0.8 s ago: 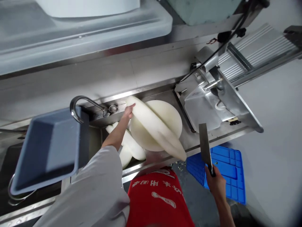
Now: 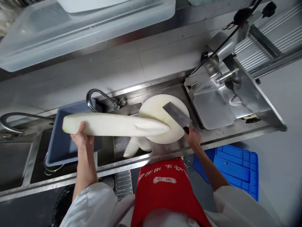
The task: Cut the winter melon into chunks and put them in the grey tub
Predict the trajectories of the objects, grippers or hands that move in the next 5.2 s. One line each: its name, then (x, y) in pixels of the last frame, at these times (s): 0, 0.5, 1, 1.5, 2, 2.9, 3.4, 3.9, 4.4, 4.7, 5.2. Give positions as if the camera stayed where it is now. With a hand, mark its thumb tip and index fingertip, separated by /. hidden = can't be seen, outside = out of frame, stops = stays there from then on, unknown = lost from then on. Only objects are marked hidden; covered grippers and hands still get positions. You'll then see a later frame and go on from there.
long peeled winter melon piece: (116, 125) (126, 143) (138, 140) (154, 122) (158, 125) (161, 120) (162, 125) (162, 131) (165, 126) stops
steel cleaver with black handle: (178, 116) (174, 114) (188, 116) (188, 123) (191, 125) (221, 125) (227, 129) (203, 117) (189, 116) (179, 112) (178, 111)
left hand: (85, 124)/(76, 119) (90, 161)/(89, 159) (110, 166)/(108, 162) (138, 140)/(135, 141) (144, 145)/(137, 144) (147, 131)/(150, 120) (176, 124)/(173, 117) (134, 119)/(129, 119) (144, 108)/(139, 106) (156, 119)/(150, 112) (150, 115)/(148, 109)
right hand: (186, 131)/(188, 128) (181, 128)/(184, 125) (194, 131)/(197, 133) (194, 139)/(196, 142) (196, 140)/(197, 144) (220, 146)/(219, 149) (224, 150)/(224, 154) (206, 136)/(209, 137) (197, 130)/(199, 132) (188, 126)/(190, 126) (185, 120)/(186, 120)

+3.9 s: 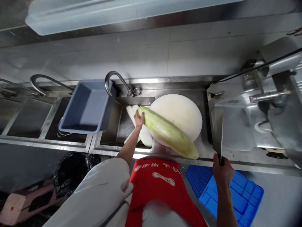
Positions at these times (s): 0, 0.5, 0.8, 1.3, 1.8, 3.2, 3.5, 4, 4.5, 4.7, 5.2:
long peeled winter melon piece: (168, 132) (173, 130) (173, 128) (173, 128) (173, 129) (170, 135) stops
steel cleaver with black handle: (218, 133) (202, 126) (191, 119) (191, 117) (191, 117) (161, 115) (159, 113) (156, 105) (160, 111) (165, 121) (173, 131)
left hand: (143, 112)/(138, 110) (157, 103)/(152, 100) (165, 118)/(161, 110) (161, 113)/(160, 106) (160, 97)/(156, 95) (154, 113)/(155, 112) (155, 114)/(157, 112) (156, 115)/(157, 113) stops
right hand: (215, 154)/(217, 156) (206, 145)/(207, 146) (197, 137)/(199, 137) (195, 129)/(196, 129) (195, 130)/(197, 130) (169, 129)/(169, 129) (167, 125)/(168, 124) (161, 116)/(161, 117) (167, 123)/(167, 122) (173, 133)/(173, 132) (190, 148)/(186, 143)

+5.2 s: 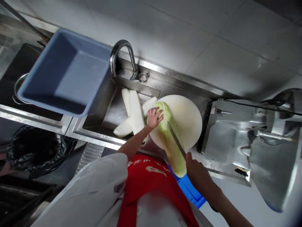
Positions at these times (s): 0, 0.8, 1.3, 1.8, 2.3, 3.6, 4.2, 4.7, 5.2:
long peeled winter melon piece: (171, 139) (170, 139) (169, 139) (169, 138) (169, 138) (169, 138) (168, 138) (169, 136) (170, 124)
steel cleaver with black handle: (177, 141) (178, 149) (176, 143) (177, 144) (177, 142) (176, 139) (175, 140) (173, 134) (170, 115)
left hand: (163, 115)/(162, 111) (159, 108)/(161, 104) (158, 107)/(161, 103) (159, 107)/(161, 104) (159, 107)/(161, 104) (159, 107)/(162, 104) (159, 107)/(162, 104) (159, 104)/(160, 102) (157, 92)/(154, 89)
right hand: (192, 164)/(187, 157) (189, 171)/(186, 171) (186, 164)/(184, 164) (189, 164)/(186, 166) (190, 164)/(186, 164) (185, 158)/(185, 162) (185, 159)/(184, 160) (183, 151)/(183, 149) (180, 131)/(180, 128)

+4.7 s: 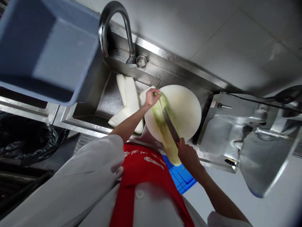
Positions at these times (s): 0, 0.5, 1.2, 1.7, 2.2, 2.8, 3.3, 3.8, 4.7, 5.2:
long peeled winter melon piece: (167, 129) (168, 116) (170, 120) (164, 125) (162, 124) (164, 123) (166, 115) stops
steel cleaver with black handle: (171, 127) (170, 108) (166, 106) (161, 120) (176, 137) (171, 131) (175, 132) (180, 135) (181, 136) (185, 147)
left hand: (158, 94)/(160, 93) (157, 81)/(154, 77) (154, 83)/(154, 80) (142, 103)/(133, 97) (143, 101)/(133, 96) (144, 99)/(134, 94) (158, 93)/(151, 84) (158, 93)/(150, 86) (168, 102)/(168, 97) (167, 102)/(168, 98)
right hand: (181, 145)/(180, 142) (180, 125)/(179, 122) (176, 123)/(176, 122) (176, 136)/(168, 128) (194, 151)/(186, 146) (188, 148)/(181, 141) unknown

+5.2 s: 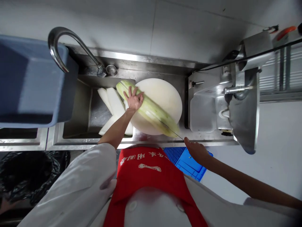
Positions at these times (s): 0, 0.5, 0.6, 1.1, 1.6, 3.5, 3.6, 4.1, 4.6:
long peeled winter melon piece: (149, 109) (149, 110) (149, 110) (149, 110) (149, 111) (136, 116) stops
steel cleaver with black handle: (174, 132) (171, 130) (172, 131) (185, 144) (189, 147) (175, 107) (174, 106) (172, 112) (172, 106)
left hand: (143, 96)/(143, 93) (142, 96)/(141, 92) (142, 96)/(141, 91) (144, 97)/(144, 92) (140, 117)/(153, 105) (165, 115)/(165, 105) (167, 114)/(169, 107) (167, 114)/(166, 112) (167, 114)/(169, 110)
right hand: (191, 147)/(185, 141) (185, 141)/(183, 139) (185, 142)/(184, 140) (198, 157)/(197, 157) (188, 162)/(188, 163) (177, 117)/(173, 120) (176, 118)/(173, 119) (170, 124)/(175, 122) (172, 118)/(173, 119)

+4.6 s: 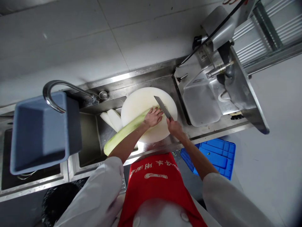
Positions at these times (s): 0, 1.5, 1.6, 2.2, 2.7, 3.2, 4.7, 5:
steel cleaver with black handle: (163, 108) (161, 110) (161, 110) (161, 109) (161, 107) (159, 107) (155, 106) (157, 113)
left hand: (162, 118)/(163, 113) (162, 117)/(163, 114) (162, 117)/(163, 114) (162, 116)/(163, 114) (162, 116)/(163, 113) (162, 116)/(162, 113) (158, 118)/(158, 115) (158, 118)/(158, 116)
right hand: (167, 120)/(170, 120) (167, 121)/(168, 122) (167, 123)/(169, 124) (168, 122)/(169, 125) (169, 118)/(170, 123) (167, 118)/(168, 124) (162, 119)/(164, 121) (164, 125)/(166, 127)

